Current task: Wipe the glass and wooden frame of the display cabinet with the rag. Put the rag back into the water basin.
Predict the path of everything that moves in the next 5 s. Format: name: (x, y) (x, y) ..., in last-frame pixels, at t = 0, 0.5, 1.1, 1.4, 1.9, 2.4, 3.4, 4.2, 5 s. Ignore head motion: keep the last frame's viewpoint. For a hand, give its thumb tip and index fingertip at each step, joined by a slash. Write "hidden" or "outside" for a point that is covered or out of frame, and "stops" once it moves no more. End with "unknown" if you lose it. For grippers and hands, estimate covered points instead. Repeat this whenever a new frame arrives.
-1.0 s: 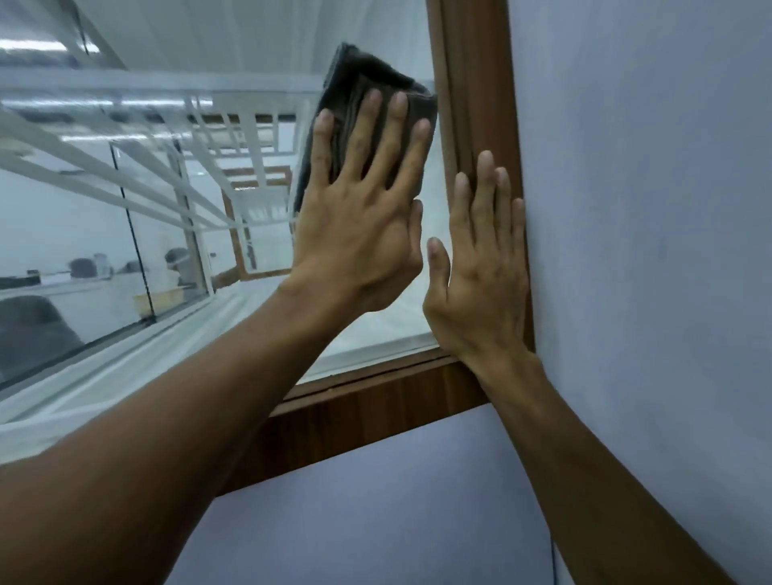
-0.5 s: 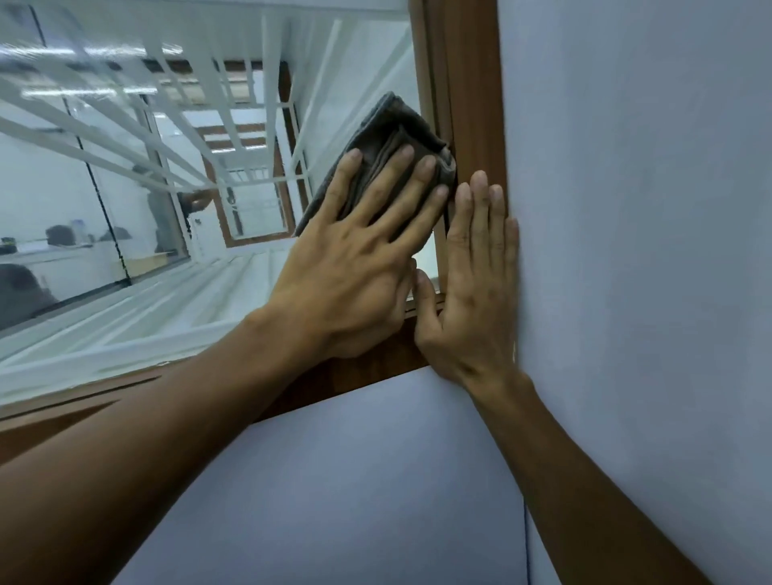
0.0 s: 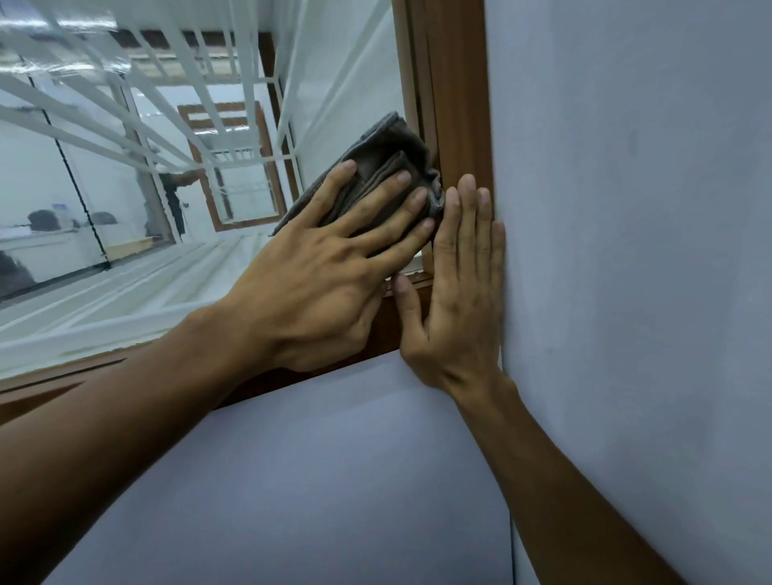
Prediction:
dark grey rag: (372, 183) (375, 233) (348, 233) (252, 245) outside outside (312, 86) outside outside
left hand: (385, 281)/(427, 212) (372, 290)/(417, 264) (357, 299)/(401, 257) (265, 323)/(318, 271) outside/(26, 322) (59, 272)/(31, 166) (345, 178)/(376, 100) outside outside
right hand: (406, 261)/(461, 194) (406, 287)/(464, 225) (382, 284)/(451, 223) (295, 304)/(343, 225) (116, 354)/(147, 260) (99, 315)/(101, 215) (337, 214)/(384, 138) outside outside

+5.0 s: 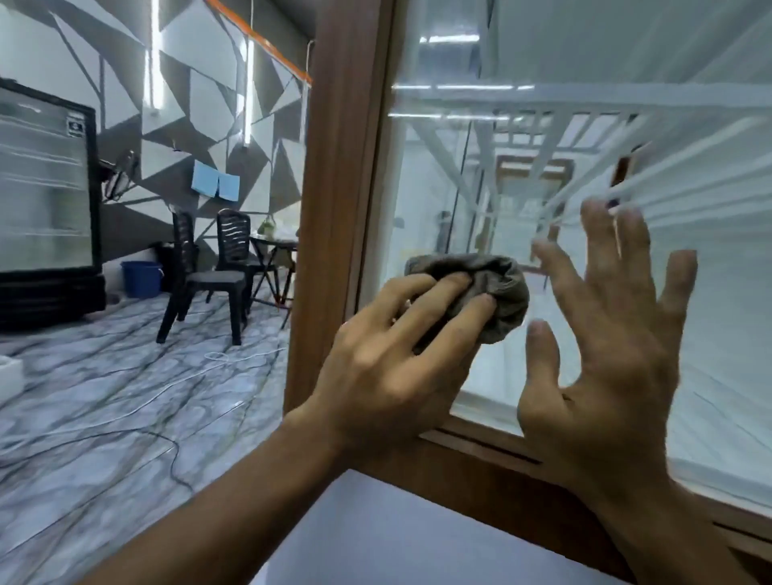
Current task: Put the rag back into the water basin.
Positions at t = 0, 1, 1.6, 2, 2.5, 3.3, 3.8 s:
dark grey rag: (468, 296) outside outside (42, 258) (227, 257) (341, 241) (384, 238)
left hand: (460, 318)/(463, 288) outside outside (28, 264)/(16, 257) (221, 259)/(215, 259) (339, 243)/(335, 240) (383, 239)/(382, 240)
right hand: (531, 326)/(539, 237) (72, 406)/(63, 431) (59, 328)/(56, 350) (86, 287)/(88, 303) (252, 270)/(253, 281) (347, 251)/(348, 258) (386, 245)/(387, 245)

